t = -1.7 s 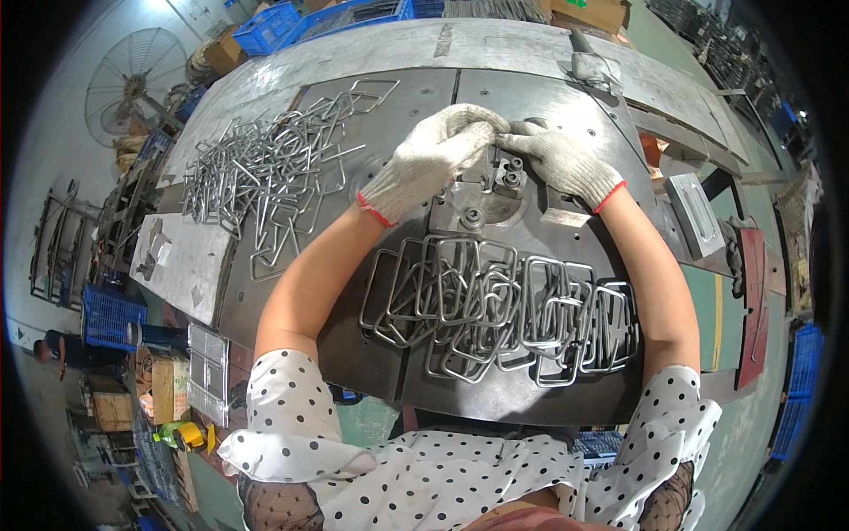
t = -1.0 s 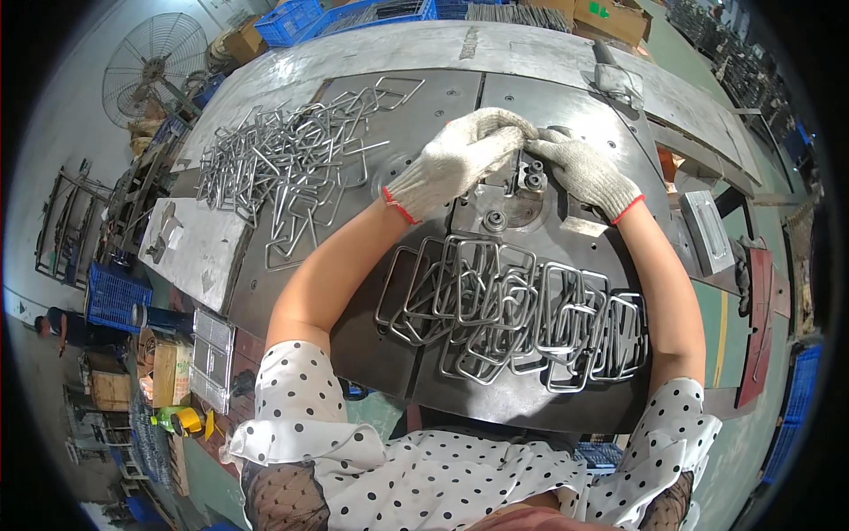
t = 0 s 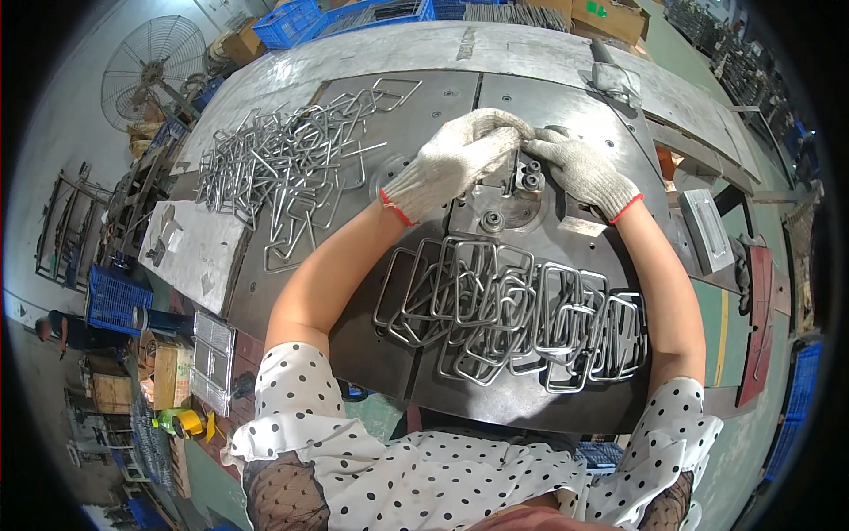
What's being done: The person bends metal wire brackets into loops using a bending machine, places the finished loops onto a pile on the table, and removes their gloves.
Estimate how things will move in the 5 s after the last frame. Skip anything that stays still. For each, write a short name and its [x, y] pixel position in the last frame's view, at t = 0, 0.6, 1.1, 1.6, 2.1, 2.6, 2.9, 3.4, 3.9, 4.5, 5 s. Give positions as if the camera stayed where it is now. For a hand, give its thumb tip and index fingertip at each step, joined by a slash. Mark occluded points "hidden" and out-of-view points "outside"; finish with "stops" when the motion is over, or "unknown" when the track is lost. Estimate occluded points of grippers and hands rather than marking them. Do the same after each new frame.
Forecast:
bent steel wire bracket: [513, 173] [515, 170] [515, 166] [512, 161] [507, 163] [560, 298] [556, 300] hidden hidden hidden hidden
bent steel wire bracket: hidden hidden hidden hidden [371, 149] [457, 171] [492, 161] [468, 154] [484, 178] [512, 165] [510, 169]
bent steel wire bracket: hidden hidden hidden [355, 74] [385, 125] [445, 177] [428, 176] [400, 174] [410, 186] [422, 171] hidden
left hand: [511, 139]/[525, 137] [480, 92]/[491, 90] [350, 157]/[352, 148] [345, 86]/[344, 84] [369, 127]/[372, 108] [427, 160]/[433, 141] [478, 174]/[489, 152] [440, 118]/[450, 111] [431, 112]/[454, 116] [440, 106]/[462, 111] [507, 130]/[523, 133]
right hand: [558, 167]/[526, 143] [561, 165]/[527, 142] [556, 165]/[526, 141] [520, 142]/[508, 130] [465, 121]/[498, 130] [570, 278]/[590, 269] [582, 216]/[584, 200] [495, 95]/[492, 103] [478, 125]/[475, 114] [551, 158]/[519, 144] [553, 163]/[518, 146]

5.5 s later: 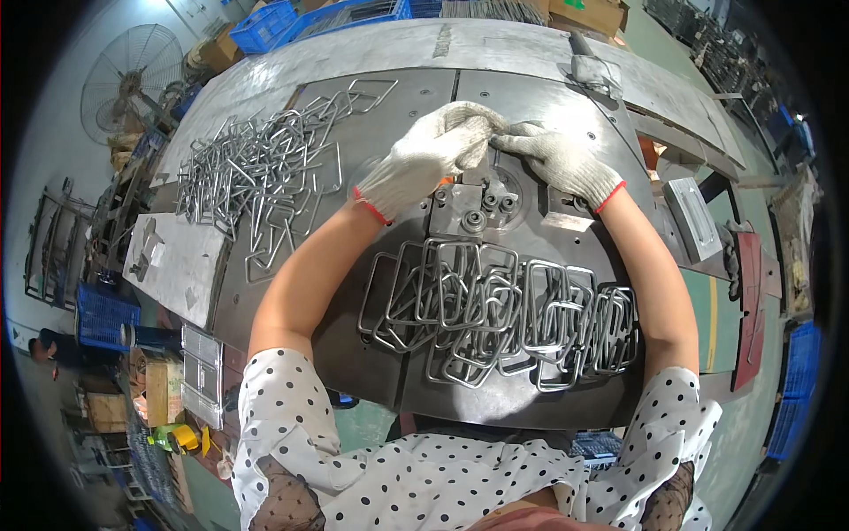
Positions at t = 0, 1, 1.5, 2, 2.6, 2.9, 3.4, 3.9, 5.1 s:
bent steel wire bracket: [333, 169] [333, 169] [333, 169] [333, 169] [333, 169] [333, 169] [337, 171] [324, 152] [363, 190]
left hand: [481, 129]/[497, 128] [487, 132]/[505, 135] [488, 130]/[506, 132] [489, 131]/[507, 135] [493, 129]/[513, 138] [464, 102]/[484, 106] [348, 182]/[345, 168] [327, 166]/[325, 136] [384, 115]/[397, 113]
right hand: [537, 155]/[498, 140] [535, 160]/[499, 142] [534, 160]/[500, 141] [535, 160]/[499, 140] [538, 159]/[503, 136] [534, 156]/[503, 137] [500, 140]/[492, 132] [451, 118]/[486, 131] [464, 169]/[486, 158]

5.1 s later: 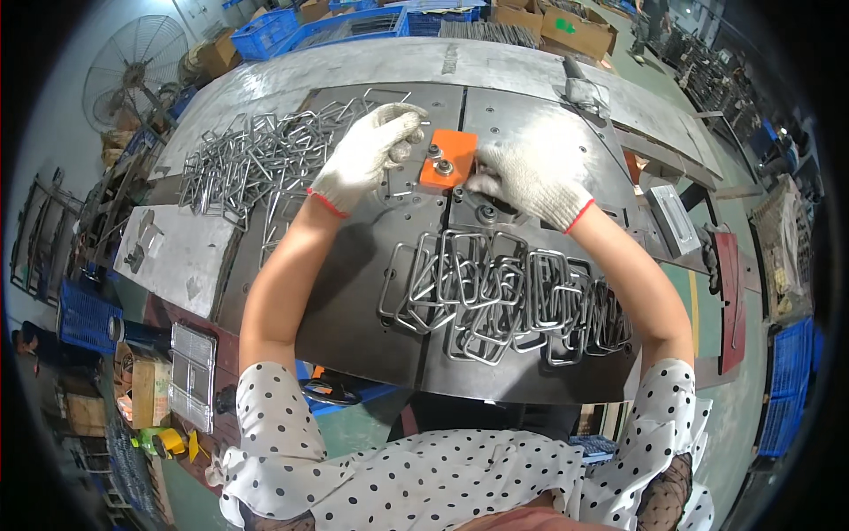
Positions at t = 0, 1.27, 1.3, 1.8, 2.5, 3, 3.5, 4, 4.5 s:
bent steel wire bracket: [478, 199] [495, 168] [494, 168] [497, 168] [498, 165] [498, 167] [498, 174] stops
left hand: [410, 119]/[418, 119] [498, 132]/[510, 138] stops
right hand: [475, 171]/[493, 163] [527, 169]/[502, 152] stops

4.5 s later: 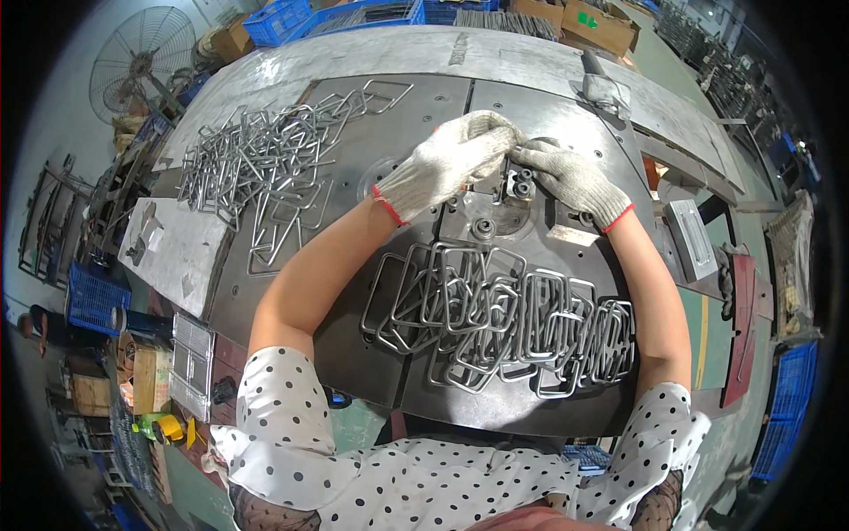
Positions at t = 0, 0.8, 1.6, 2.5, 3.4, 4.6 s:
bent steel wire bracket: [503, 182] [504, 175] [486, 166] hidden hidden hidden
bent steel wire bracket: hidden [390, 96] [341, 198] hidden hidden [472, 179]
left hand: [505, 137]/[519, 143] [384, 117]/[389, 108] [328, 221]/[325, 207] [273, 165]/[283, 162] [290, 126]/[282, 117] [471, 133]/[485, 108]
right hand: [542, 173]/[513, 151] [534, 166]/[515, 148] [461, 133]/[497, 138] [443, 245]/[446, 219] [465, 240]/[470, 219] [495, 114]/[490, 121]

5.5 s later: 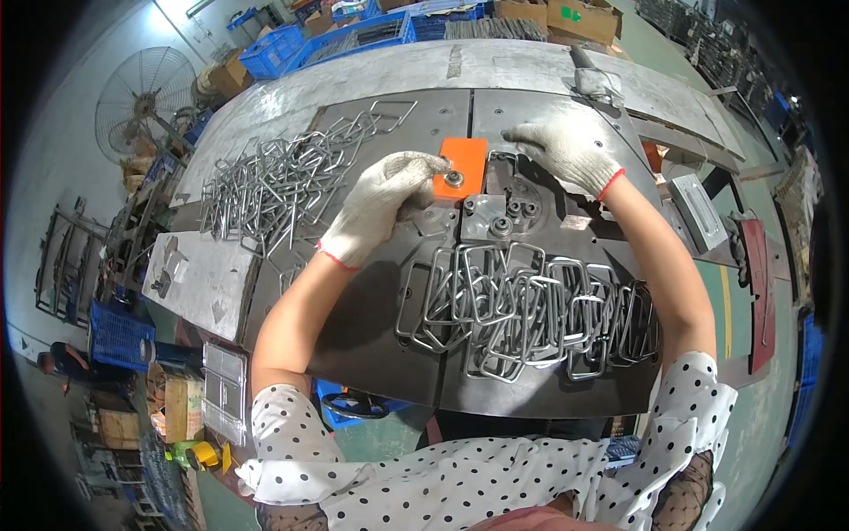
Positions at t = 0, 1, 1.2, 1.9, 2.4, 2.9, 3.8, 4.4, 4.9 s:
left hand: [426, 167]/[442, 173] [420, 161]/[435, 165] [414, 159]/[428, 161] [416, 143]/[434, 147] [509, 136]/[521, 142] [515, 145]/[524, 151] [522, 144]/[530, 151] stops
right hand: [522, 150]/[512, 137] [611, 388]/[622, 290] [599, 382]/[614, 283] [583, 193]/[565, 164] [544, 171]/[519, 157] stops

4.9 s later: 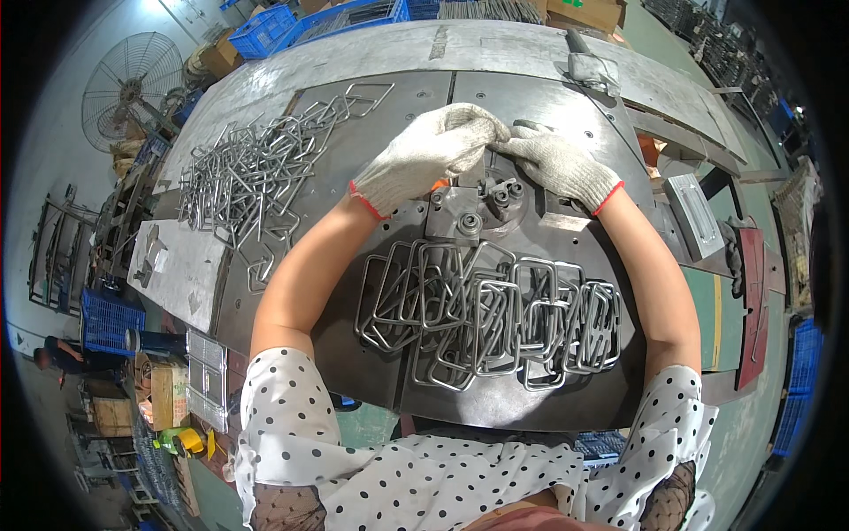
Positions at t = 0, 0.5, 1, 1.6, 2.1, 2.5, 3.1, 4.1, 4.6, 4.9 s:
bent steel wire bracket: [487, 163] [486, 171] [489, 170] [489, 177] [479, 161] [460, 160] [599, 322] hidden hidden hidden
bent steel wire bracket: hidden hidden hidden hidden hidden hidden hidden [489, 167] [494, 124] [468, 107]
bent steel wire bracket: hidden hidden hidden hidden [267, 276] [271, 273] [283, 257] [348, 177] [396, 129] [366, 179]
left hand: [489, 131]/[500, 139] [487, 133]/[499, 140] [489, 132]/[501, 139] [490, 126]/[505, 135] [279, 238]/[280, 219] [278, 298]/[285, 281] [272, 280]/[271, 276] [394, 188]/[412, 165] [416, 137]/[420, 114] [402, 123]/[404, 109]
right hand: [525, 163]/[494, 143] [526, 164]/[494, 143] [525, 163]/[498, 138] [530, 161]/[501, 137] [482, 136]/[483, 127] [427, 126]/[463, 125] [582, 288]/[604, 281] [486, 144]/[465, 177] [513, 114]/[497, 120] [491, 100]/[487, 96]

